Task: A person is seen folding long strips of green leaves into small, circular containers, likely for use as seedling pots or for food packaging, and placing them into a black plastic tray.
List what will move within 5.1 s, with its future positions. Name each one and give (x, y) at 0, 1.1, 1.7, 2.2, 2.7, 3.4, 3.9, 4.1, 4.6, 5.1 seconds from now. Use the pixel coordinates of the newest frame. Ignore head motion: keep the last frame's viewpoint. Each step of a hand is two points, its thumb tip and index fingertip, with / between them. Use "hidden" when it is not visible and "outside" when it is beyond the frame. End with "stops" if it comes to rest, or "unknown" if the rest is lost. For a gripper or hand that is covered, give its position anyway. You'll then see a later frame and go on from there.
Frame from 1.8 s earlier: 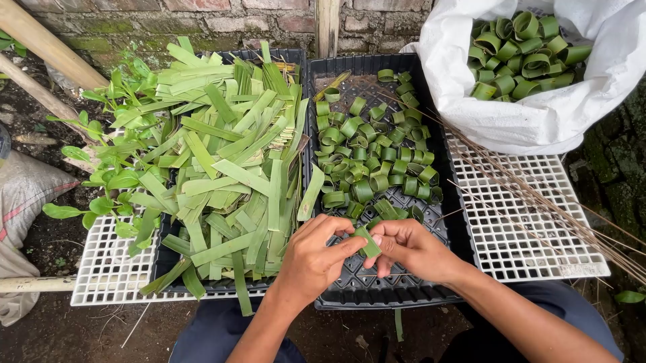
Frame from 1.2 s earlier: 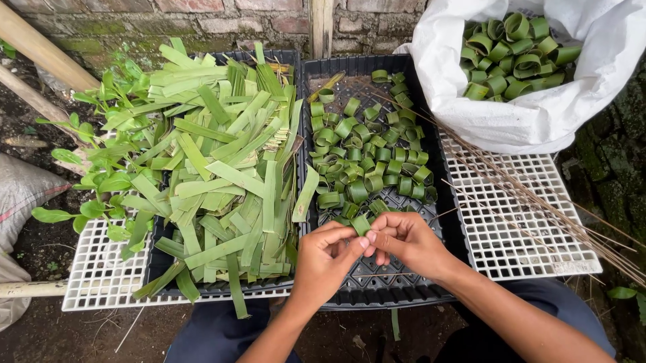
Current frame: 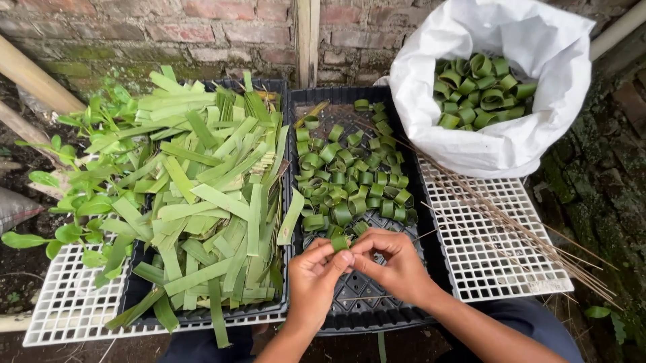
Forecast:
rolled green leaf strip: (340, 243) (330, 239) (350, 251) (346, 249) (340, 250) (346, 254) (345, 261) (345, 262) (347, 259) (342, 254)
thin wooden pin stick: hidden hidden hidden hidden (393, 258) (394, 261) (390, 265) (389, 266) (387, 270) (381, 263)
left hand: (352, 258)/(354, 246) (338, 250)/(342, 247) (358, 266)/(346, 255) (354, 261)/(356, 253) (350, 260)/(354, 251) (352, 265)/(356, 252) (349, 265)/(353, 255) (350, 265)/(351, 250) (350, 266)/(354, 250) (343, 263)/(349, 248)
right hand: (346, 259)/(345, 260) (368, 257)/(372, 263) (355, 249)/(352, 254) (351, 252)/(350, 254) (358, 263)/(354, 261) (361, 265)/(372, 275) (360, 269)/(368, 278) (357, 268)/(364, 278) (358, 270)/(364, 277) (351, 263)/(354, 268)

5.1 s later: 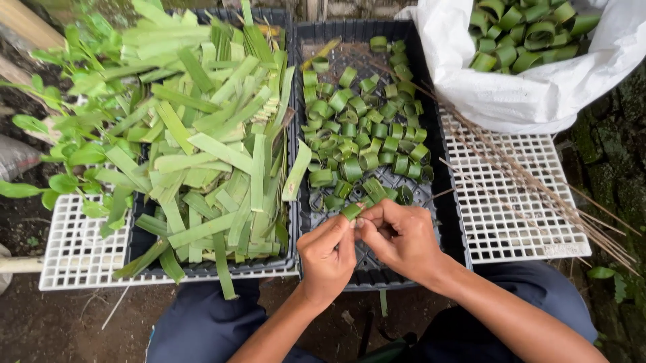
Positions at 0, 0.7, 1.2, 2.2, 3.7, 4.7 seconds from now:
rolled green leaf strip: (351, 212) (356, 208) (362, 209) (362, 225) (359, 225) (362, 217)
left hand: (352, 221)/(360, 206) (356, 224)/(357, 206) (355, 224)/(361, 201) (357, 233)/(363, 234) (353, 231)/(358, 235) (350, 222)/(360, 224)
right hand: (362, 222)/(364, 227) (367, 225)/(362, 213) (365, 217)/(360, 213) (365, 228)/(367, 234) (371, 225)/(368, 229) (371, 218)/(367, 222)

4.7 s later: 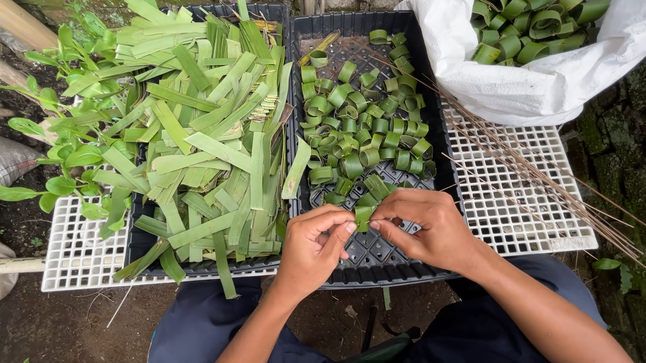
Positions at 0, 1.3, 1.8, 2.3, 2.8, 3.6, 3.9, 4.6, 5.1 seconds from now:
rolled green leaf strip: (363, 217) (364, 230) (355, 209) (350, 209) (358, 208) (371, 223) (363, 204) stops
thin wooden pin stick: (398, 221) (403, 214) (404, 205) (405, 203) (415, 188) (411, 206) (408, 200) (395, 210) (382, 225)
left hand: (350, 223)/(361, 224) (364, 238)/(371, 233) (353, 217)/(357, 221) (348, 220)/(350, 220) (345, 218)/(349, 216) (357, 228)/(358, 223) (359, 220)/(360, 202) (344, 212)/(346, 221) (234, 196)/(239, 189)
right hand: (372, 218)/(368, 222) (377, 220)/(376, 224) (367, 219)/(370, 225) (370, 218)/(369, 221) (418, 172)/(414, 175) (378, 232)/(378, 234) (376, 212)/(369, 199) (367, 221)/(365, 224) (371, 220)/(385, 236)

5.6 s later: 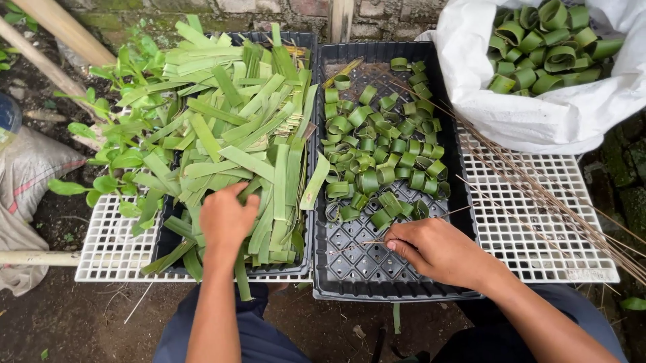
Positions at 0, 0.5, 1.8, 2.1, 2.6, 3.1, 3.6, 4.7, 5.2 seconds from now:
thin wooden pin stick: (396, 243) (392, 245) (388, 245) (387, 246) (385, 247) (383, 248) (396, 237) hidden hidden
green leaf strip: hidden hidden (244, 155) (225, 153) (240, 162) (237, 169) (234, 176) (342, 228) (344, 224)
pale green flat leaf strip: (248, 163) (248, 163) (260, 162) (245, 159) (262, 175) (253, 167) stops
left hand: (254, 201)/(251, 191) (200, 188)/(202, 175) (252, 181)/(224, 159) (249, 182)/(240, 172) (269, 187)/(264, 160) (291, 202)/(222, 157) (243, 208)/(233, 186) (336, 213)/(335, 209) (338, 217)/(340, 209)
right hand: (390, 239)/(403, 256) (384, 243)/(394, 258) (379, 253)/(394, 263) (382, 255)/(392, 263) (382, 255)/(392, 262) (379, 259)/(387, 262) (391, 233)/(393, 241) (367, 243)/(358, 231) (359, 253)/(350, 253)

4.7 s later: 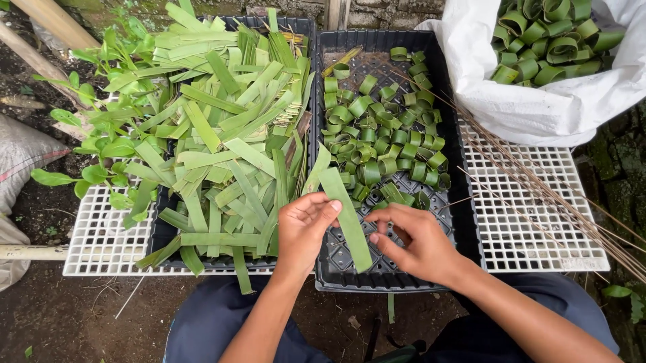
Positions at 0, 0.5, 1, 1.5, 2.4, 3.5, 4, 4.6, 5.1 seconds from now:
thin wooden pin stick: hidden hidden hidden hidden hidden hidden hidden (406, 223) (426, 232)
green leaf strip: (346, 219) (350, 215) (364, 228) (367, 226) (373, 222) (367, 214) (371, 215) (360, 214) (363, 215)
left hand: (340, 204)/(339, 200) (342, 207)/(345, 200) (354, 212)/(366, 209) (353, 212)/(368, 212) (360, 222)/(365, 218) (370, 229)/(371, 233) (378, 228)/(381, 214) (363, 229)/(367, 219) (367, 229)/(367, 214)
right hand: (373, 234)/(364, 222) (365, 244)/(356, 244) (367, 232)/(367, 236) (370, 234)/(371, 240) (380, 227)/(375, 228) (377, 225)/(376, 224) (376, 228)/(374, 227) (390, 219)/(381, 220) (390, 225)/(386, 226)

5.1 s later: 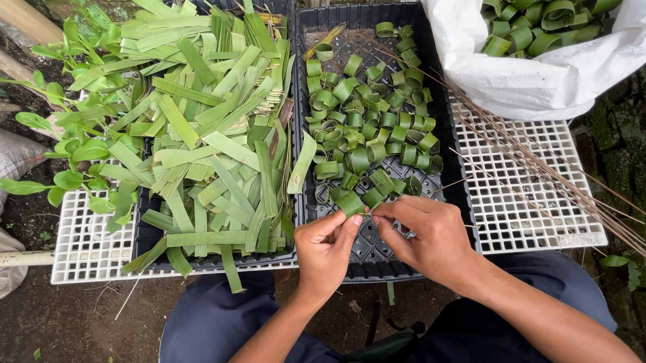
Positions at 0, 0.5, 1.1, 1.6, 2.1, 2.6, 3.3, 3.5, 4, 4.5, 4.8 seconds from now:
thin wooden pin stick: (414, 220) (417, 228) (410, 227) (401, 224) (412, 218) (404, 215) (401, 214) (402, 214) (400, 218) (402, 206) (409, 205)
green leaf strip: (350, 205) (356, 209) (358, 215) (356, 214) (353, 207) (355, 208) (362, 208) (362, 213) (362, 221) (358, 215) (362, 210)
left hand: (355, 219)/(354, 203) (363, 218)/(364, 232) (360, 224)/(365, 217) (357, 223)/(362, 215) (351, 224)/(353, 206) (353, 224)/(354, 207) (356, 224)/(361, 213) (355, 227)/(361, 220) (358, 236)/(363, 227) (352, 227)/(359, 217) (346, 224)/(357, 212)
right hand: (376, 215)/(373, 216) (376, 222)/(386, 230) (368, 226)/(373, 229) (362, 225)/(364, 227) (370, 214)/(364, 219) (370, 217)/(365, 217) (367, 219)/(366, 222) (367, 223)/(366, 227) (364, 228)/(364, 233) (373, 214)/(371, 220) (373, 212)/(372, 217)

